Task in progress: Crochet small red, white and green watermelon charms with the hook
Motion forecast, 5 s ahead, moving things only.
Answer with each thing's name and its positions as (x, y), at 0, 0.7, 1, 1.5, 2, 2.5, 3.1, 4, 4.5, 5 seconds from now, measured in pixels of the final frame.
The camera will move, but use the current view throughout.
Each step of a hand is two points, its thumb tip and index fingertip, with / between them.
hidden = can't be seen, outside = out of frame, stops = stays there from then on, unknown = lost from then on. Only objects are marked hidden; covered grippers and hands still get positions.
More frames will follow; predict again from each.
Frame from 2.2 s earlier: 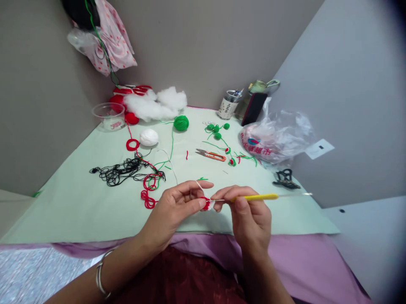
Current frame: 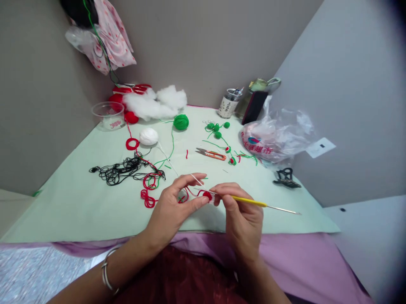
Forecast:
yellow-handled crochet hook: (250, 201) (245, 196) (245, 196) (244, 193) (259, 209) (260, 205) (257, 201) (234, 188) (220, 209) (200, 217)
small red and white crochet piece: (207, 196) (208, 199) (206, 197) (204, 197) (203, 197) (200, 194) (199, 190) (208, 198) (182, 192) (186, 166)
left hand: (211, 196)/(207, 177) (211, 192)/(211, 178) (212, 198)/(208, 175) (210, 194)/(209, 178) (206, 192)/(208, 178) (206, 192)/(207, 176) (208, 189)/(209, 178) (197, 198)/(202, 183) (190, 190)/(187, 172) (185, 166)/(192, 155)
right hand: (221, 192)/(213, 193) (223, 191)/(214, 191) (223, 191)/(216, 192) (226, 189)/(218, 190) (230, 202)/(218, 198) (231, 197)/(220, 196) (225, 194)/(217, 192) (217, 184)/(210, 185) (193, 196)/(182, 190) (195, 191)/(172, 178)

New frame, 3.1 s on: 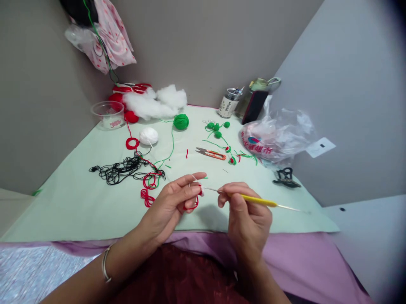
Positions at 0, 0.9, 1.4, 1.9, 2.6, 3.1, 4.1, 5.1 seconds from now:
yellow-handled crochet hook: (257, 200) (234, 188) (220, 209) (200, 216) (176, 165) (172, 163) (169, 165) (165, 156)
small red and white crochet piece: (199, 190) (208, 198) (183, 192) (186, 165) (186, 153) (178, 153) (177, 158) (172, 150)
orange thread snips: (212, 154) (212, 154) (212, 154) (212, 154) (212, 154) (212, 154) (212, 154) (188, 153)
left hand: (208, 188)/(209, 177) (197, 197)/(202, 183) (190, 190)/(187, 171) (185, 166)/(192, 154) (188, 146)/(188, 145) (181, 144)/(178, 147) (180, 149)/(179, 155) (174, 143)/(172, 149)
right hand: (225, 194)/(217, 191) (217, 184)/(210, 185) (193, 196)/(182, 190) (195, 191)/(172, 178) (184, 152)/(182, 151) (180, 157)/(182, 158) (200, 140)/(200, 145) (191, 146)/(185, 157)

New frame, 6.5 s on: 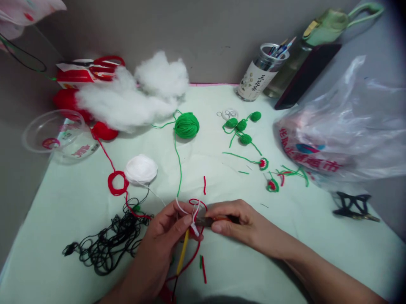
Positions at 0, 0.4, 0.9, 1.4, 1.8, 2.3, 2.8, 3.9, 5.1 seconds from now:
yellow-handled crochet hook: (183, 252) (188, 250) (181, 242) (177, 246) outside hidden hidden hidden hidden
small red and white crochet piece: (194, 231) (199, 233) (192, 224) (190, 218) outside hidden outside hidden outside
orange thread snips: (213, 221) (213, 222) (216, 213) (259, 174) (272, 205) stops
left hand: (199, 211)/(195, 216) (198, 213)/(197, 218) (195, 208)/(194, 212) (189, 208)/(193, 204) outside/(240, 266) unknown
right hand: (207, 226)/(199, 232) (208, 228)/(198, 232) (216, 214)/(206, 222) (260, 208)/(254, 190) outside unknown

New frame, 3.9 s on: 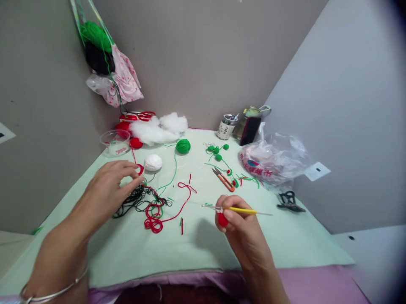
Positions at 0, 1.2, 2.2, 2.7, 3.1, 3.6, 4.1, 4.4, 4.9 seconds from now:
yellow-handled crochet hook: (241, 210) (239, 233) (255, 230) (246, 211) (243, 217) (252, 216) (254, 223) (235, 245) (246, 211)
small red and white crochet piece: (222, 219) (206, 215) (202, 213) (205, 215) (207, 214) (204, 215) (201, 211) (204, 213) (207, 214)
white yarn ball: (153, 163) (153, 163) (153, 163) (153, 163) (153, 163) (153, 163) (157, 171) (153, 168) (149, 173)
left hand: (147, 177)/(142, 183) (216, 215)/(214, 195) (207, 211)/(206, 193) (209, 211)/(205, 191) (212, 212)/(208, 192) (207, 211)/(206, 193) (206, 208)/(206, 191) (211, 210)/(208, 192) (210, 211)/(208, 194)
right hand: (224, 210)/(225, 209) (213, 213)/(209, 206) (224, 218)/(212, 219) (223, 207)/(215, 207) (220, 208)/(212, 206) (230, 213)/(218, 214) (227, 215)/(217, 215) (213, 219)/(203, 213) (222, 205)/(215, 207)

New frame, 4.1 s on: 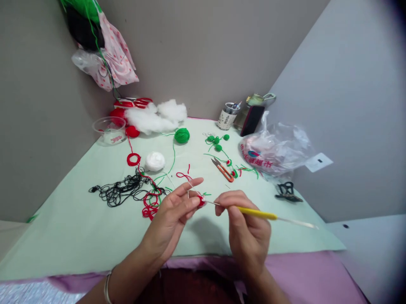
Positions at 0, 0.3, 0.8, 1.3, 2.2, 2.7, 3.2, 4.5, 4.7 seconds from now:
yellow-handled crochet hook: (255, 213) (234, 234) (247, 201) (252, 215) (228, 238) (245, 195) (257, 217) (236, 238) (251, 218)
white yarn ball: (155, 161) (150, 158) (145, 163) stops
right hand: (227, 205)/(216, 205) (213, 209)/(202, 202) (222, 195)/(214, 196) (225, 208)/(213, 209) (215, 208)/(205, 204) (226, 195)/(215, 200) (222, 206)/(210, 205) (211, 212)/(199, 207) (217, 204)/(207, 202)

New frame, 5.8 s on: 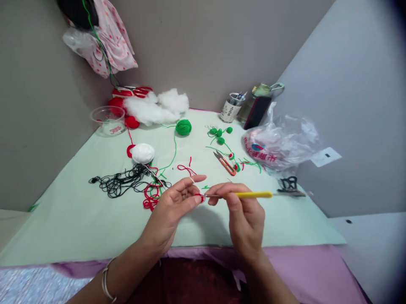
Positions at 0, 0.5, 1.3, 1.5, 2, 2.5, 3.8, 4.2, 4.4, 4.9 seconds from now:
yellow-handled crochet hook: (252, 195) (244, 197) (246, 195) (246, 199) (246, 194) (251, 207) hidden hidden hidden (231, 202)
small red and white crochet piece: (200, 198) (204, 199) (204, 197) (205, 199) (203, 198) (199, 197) hidden hidden (225, 212) (213, 208)
left hand: (205, 193)/(205, 177) (207, 194)/(207, 178) (207, 193)/(208, 178) (205, 193)/(208, 176) (208, 196)/(208, 180) (204, 196)/(203, 178) (207, 198)/(210, 182) (229, 208)/(238, 194) (228, 202)/(232, 188) (205, 203)/(207, 185)
right hand: (226, 193)/(213, 195) (221, 191)/(211, 194) (218, 190)/(209, 190) (221, 191)/(212, 193) (220, 190)/(211, 191) (218, 200)/(208, 197) unknown

